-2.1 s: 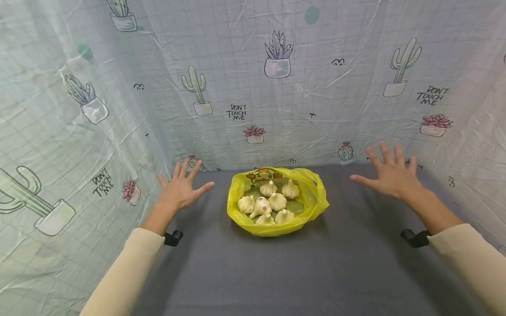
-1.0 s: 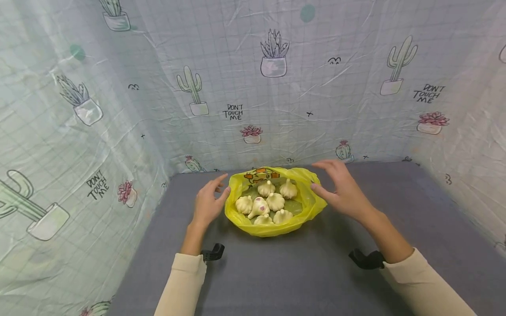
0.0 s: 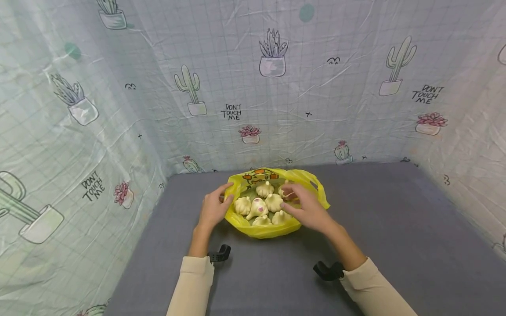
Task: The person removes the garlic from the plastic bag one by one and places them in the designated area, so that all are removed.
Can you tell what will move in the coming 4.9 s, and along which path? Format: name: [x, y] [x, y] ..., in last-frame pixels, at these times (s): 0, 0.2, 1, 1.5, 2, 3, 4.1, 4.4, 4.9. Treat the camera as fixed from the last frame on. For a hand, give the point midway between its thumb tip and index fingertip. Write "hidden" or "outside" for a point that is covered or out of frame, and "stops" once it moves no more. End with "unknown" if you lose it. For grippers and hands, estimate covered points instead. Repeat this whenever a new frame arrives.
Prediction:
white garlic bulb: [281, 218] [281, 218] [281, 218] [281, 219] [282, 208] [310, 180] [338, 177] [338, 183] [337, 190]
right hand: [279, 197] [278, 200] [278, 216] [276, 219] [278, 208] [307, 180] [336, 173] [336, 179] [335, 187]

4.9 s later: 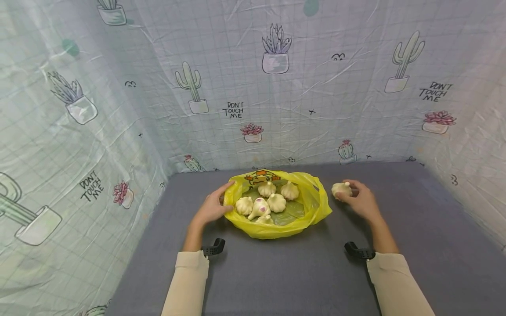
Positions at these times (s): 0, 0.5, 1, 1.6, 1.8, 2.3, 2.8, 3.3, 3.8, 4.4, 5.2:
white garlic bulb: [342, 190] [337, 190] [336, 186] [334, 181] stops
right hand: [339, 187] [337, 187] [335, 183] [333, 178] [333, 178] [333, 178] [338, 178] [348, 178] [332, 165] [294, 176] [273, 192]

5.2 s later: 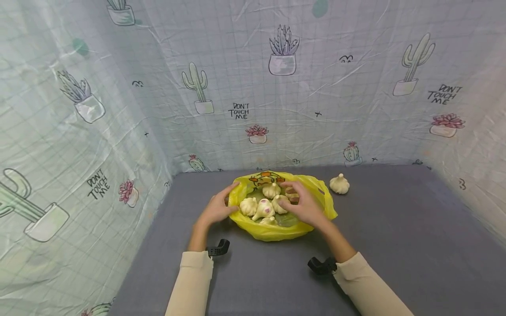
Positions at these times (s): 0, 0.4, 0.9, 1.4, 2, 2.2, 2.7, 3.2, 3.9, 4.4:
white garlic bulb: [281, 205] [281, 204] [281, 206] [283, 207] [284, 208] [284, 207] [280, 202] [285, 193] [318, 174] [343, 171]
right hand: [278, 194] [278, 198] [277, 204] [279, 207] [279, 207] [279, 206] [277, 200] [283, 191] [317, 172] [343, 168]

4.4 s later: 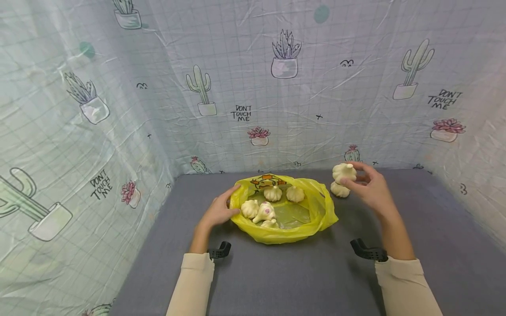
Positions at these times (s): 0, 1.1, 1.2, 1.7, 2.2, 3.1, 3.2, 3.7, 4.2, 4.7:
white garlic bulb: [344, 174] [363, 184] [363, 186] [364, 190] stops
right hand: [344, 171] [364, 181] [364, 183] [366, 188] [364, 187] [363, 186] [363, 186] [371, 180] [361, 165] [323, 171]

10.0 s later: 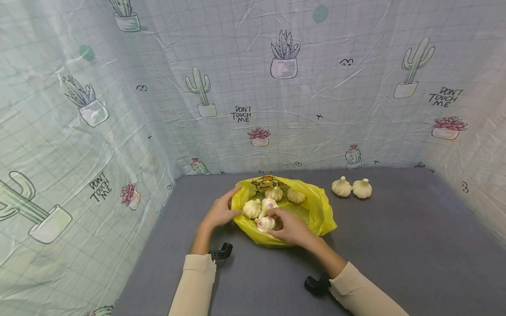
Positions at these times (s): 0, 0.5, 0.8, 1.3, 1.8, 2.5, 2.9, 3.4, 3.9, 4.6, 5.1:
white garlic bulb with long stem: [266, 225] [268, 224] [271, 220] [278, 208] [285, 200] [299, 189] [314, 180] [325, 173] [340, 172] [354, 178] [373, 185]
right hand: [265, 227] [261, 225] [264, 221] [273, 210] [280, 203] [298, 190] [311, 182] [322, 175] [339, 172] [354, 178] [372, 185]

